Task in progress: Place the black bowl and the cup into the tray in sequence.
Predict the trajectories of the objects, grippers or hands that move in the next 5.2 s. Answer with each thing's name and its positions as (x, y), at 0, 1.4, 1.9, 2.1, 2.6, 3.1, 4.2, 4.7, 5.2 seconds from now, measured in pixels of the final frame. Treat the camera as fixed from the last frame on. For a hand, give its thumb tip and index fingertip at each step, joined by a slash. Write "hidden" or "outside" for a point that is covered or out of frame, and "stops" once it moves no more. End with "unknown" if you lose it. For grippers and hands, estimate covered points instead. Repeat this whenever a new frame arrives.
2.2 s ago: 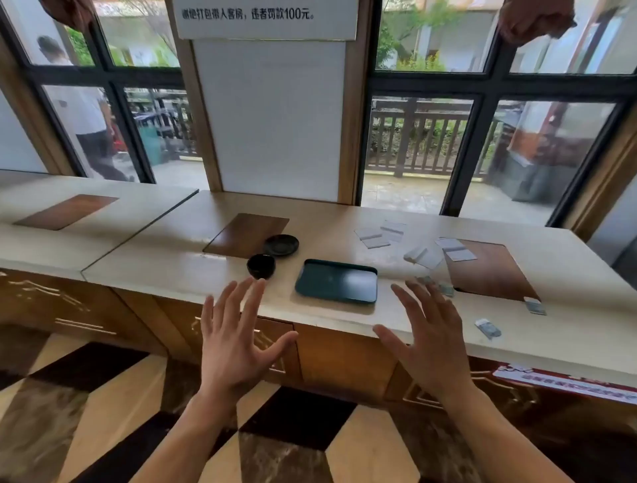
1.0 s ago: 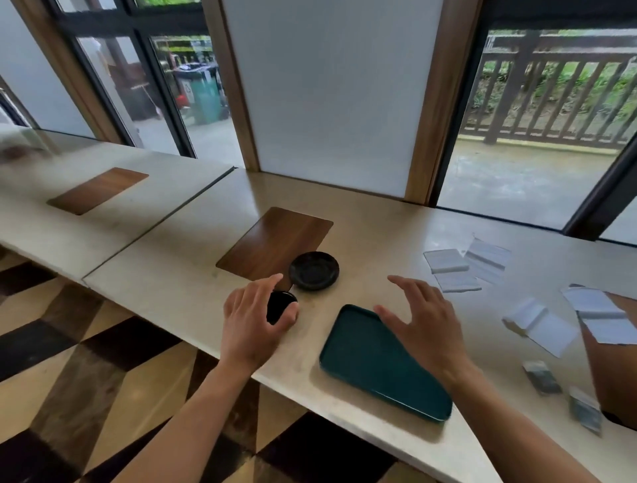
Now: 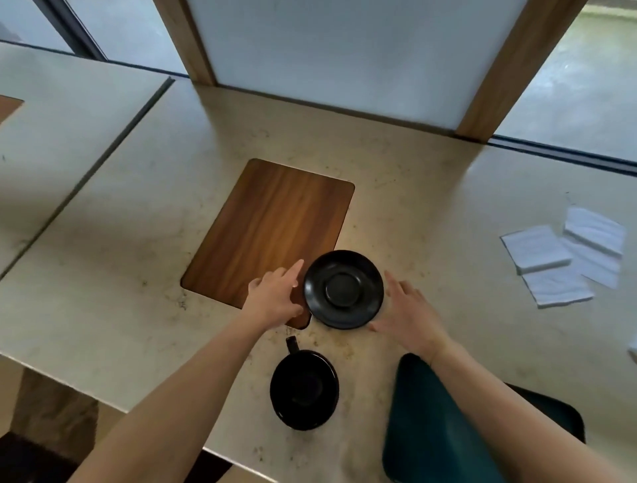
black saucer: (343, 290) (468, 365) (441, 404) (434, 409) (433, 413) (436, 434) stops
black cup: (305, 389) (305, 389) (305, 389) (305, 389) (305, 389) (308, 387) (400, 374) (461, 417) (446, 418)
left hand: (300, 306)/(300, 258) (428, 396)/(430, 327) (406, 441)/(403, 367) (399, 447)/(398, 374) (397, 451)/(393, 375) (307, 378)/(307, 354) (374, 370)/(368, 367) (415, 425)/(426, 416) (409, 441)/(415, 424)
right hand: (366, 322)/(385, 267) (505, 434)/(519, 350) (478, 475)/(498, 384) (472, 481)/(492, 390) outside/(494, 393) (371, 436)/(386, 359) (407, 438)/(427, 351) outside/(484, 387) (466, 479)/(473, 383)

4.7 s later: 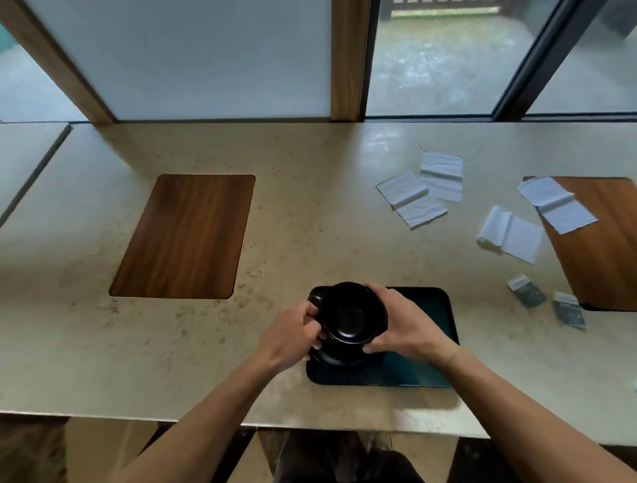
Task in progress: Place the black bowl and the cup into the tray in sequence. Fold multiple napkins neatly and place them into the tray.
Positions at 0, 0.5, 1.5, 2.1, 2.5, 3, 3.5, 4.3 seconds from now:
black cup: (351, 314) (345, 322) (339, 318) stops
white napkin: (411, 199) (411, 199) (411, 199) (411, 199) (411, 199) (406, 198) (409, 198) (405, 243)
left hand: (312, 326)/(322, 319) (314, 342)/(320, 331) (329, 260)/(329, 263) (413, 209)/(409, 206) (403, 199)/(397, 195) (397, 202)/(394, 200) (395, 189)/(396, 190) (392, 221)/(387, 226)
right hand: (362, 350)/(358, 284) (361, 354)/(355, 287) (403, 281)/(406, 255) (473, 208)/(472, 200) (447, 191)/(443, 186) (422, 194)/(416, 187) (424, 187)/(426, 186) (421, 221)/(423, 220)

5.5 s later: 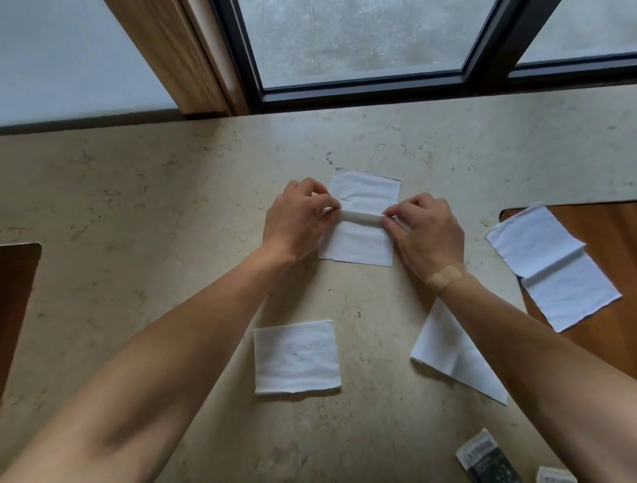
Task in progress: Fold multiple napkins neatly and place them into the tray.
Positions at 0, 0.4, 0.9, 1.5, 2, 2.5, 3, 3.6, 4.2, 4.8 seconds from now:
white napkin: (360, 217) (345, 239) (287, 354) (286, 386) (310, 411) (310, 411) (310, 411) (310, 411) hidden hidden
white napkin: (458, 351) (458, 351) (458, 351) (458, 351) (458, 351) (458, 351) (477, 344) (407, 349) (297, 369) (292, 366)
left hand: (339, 210)/(337, 207) (319, 209)/(318, 216) (260, 312)/(257, 316) (264, 334)/(253, 331) (327, 334)/(315, 328) (467, 361)/(437, 337) (455, 350)/(447, 350) (362, 312)/(362, 318) (260, 356)/(253, 341) (257, 351)/(247, 340)
right hand: (385, 217)/(387, 215) (377, 221)/(378, 225) (325, 310)/(328, 310) (320, 331)/(330, 328) (415, 310)/(413, 302) (480, 326)/(469, 306) (473, 321)/(472, 308) (432, 319)/(439, 319) (327, 339)/(330, 332) (315, 343)/(324, 317)

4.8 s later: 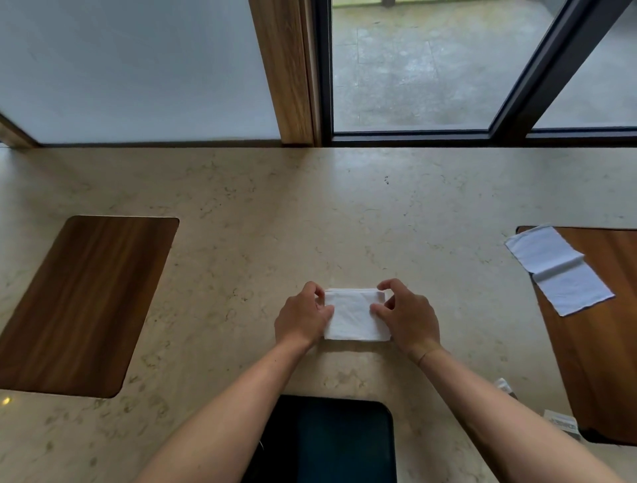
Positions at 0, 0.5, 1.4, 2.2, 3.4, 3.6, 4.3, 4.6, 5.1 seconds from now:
white napkin: (559, 270) (559, 270) (559, 270) (562, 274) (355, 315) stops
left hand: (330, 302)/(323, 295) (341, 282)/(332, 276) (541, 276)/(526, 262) (544, 266)/(537, 264) (334, 306)/(329, 292) (338, 305)/(329, 288) (335, 297)/(329, 287) (332, 299)/(327, 290) (334, 300)/(330, 296)
right hand: (372, 302)/(380, 286) (412, 289)/(421, 280) (585, 271)/(582, 251) (579, 262)/(581, 260) (380, 303)/(384, 299) (379, 300)/(383, 294) (371, 300)/(375, 288) (372, 301)/(377, 294) (377, 298)/(378, 284)

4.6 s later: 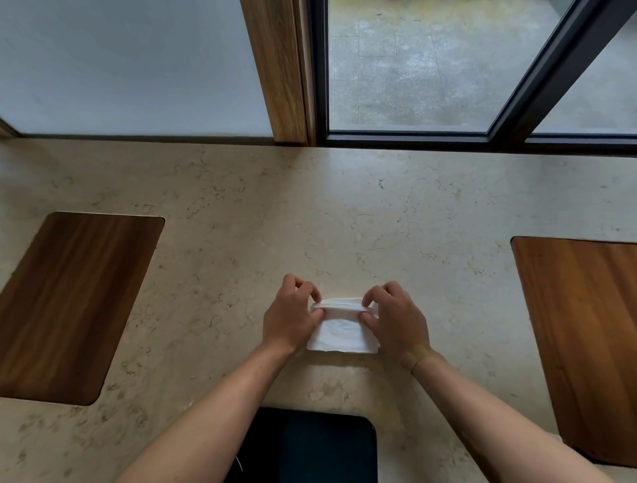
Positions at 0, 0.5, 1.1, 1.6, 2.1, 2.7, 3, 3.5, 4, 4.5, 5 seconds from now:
white napkin: (342, 326) (346, 325) (351, 325) (355, 322) (353, 324) (355, 324) (351, 322) (350, 323) (351, 323) (351, 318) (352, 315)
left hand: (320, 308)/(315, 298) (322, 309)/(318, 305) (330, 308)/(323, 308) (328, 303)/(325, 306) (326, 302)/(319, 303) (332, 303)/(322, 302) (327, 301)/(318, 301) (326, 304)/(315, 298) (327, 300)/(317, 301) (328, 295)/(325, 294) (326, 288)/(322, 274)
right hand: (361, 311)/(366, 304) (366, 309)/(368, 295) (367, 304)/(368, 290) (372, 297)/(374, 282) (365, 299)/(367, 285) (371, 302)/(374, 289) (367, 298)/(369, 285) (364, 299)/(361, 285) (360, 300)/(361, 289) (368, 301)/(370, 296) (394, 300)/(397, 289)

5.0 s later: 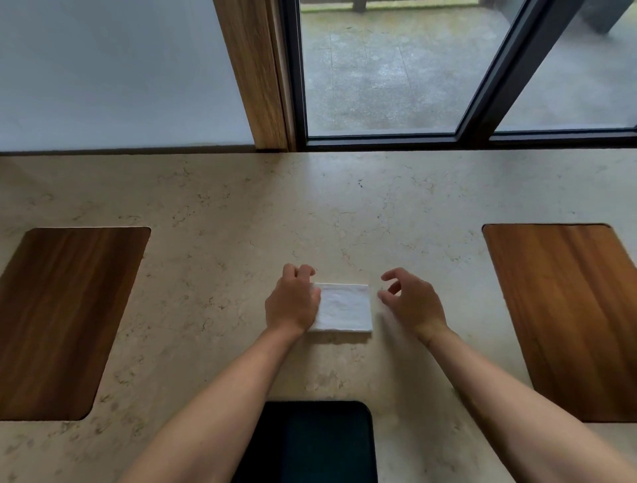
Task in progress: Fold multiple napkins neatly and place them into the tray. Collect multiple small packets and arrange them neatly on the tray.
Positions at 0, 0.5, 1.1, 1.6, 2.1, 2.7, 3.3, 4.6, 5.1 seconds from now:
white napkin: (341, 308) (341, 308) (340, 309) (337, 338) (331, 439) (329, 452) (330, 446) stops
small grey-green packet: hidden (477, 409) (477, 409) (477, 409) (477, 409) (477, 409) (477, 409) (494, 401) (500, 408)
left hand: (315, 283)/(310, 270) (320, 289)/(318, 270) (316, 293)/(315, 288) (306, 310)/(303, 307) (292, 416)/(291, 407) (289, 417)/(284, 424) (290, 407)/(285, 404) (486, 399)/(458, 364) (482, 407)/(465, 381)
right hand: (380, 290)/(382, 279) (391, 304)/(393, 284) (351, 294)/(354, 289) (364, 325)/(366, 313) (353, 418)/(358, 402) (350, 418)/(355, 396) (352, 418)/(364, 392) (525, 423)/(521, 386) (524, 425)/(530, 407)

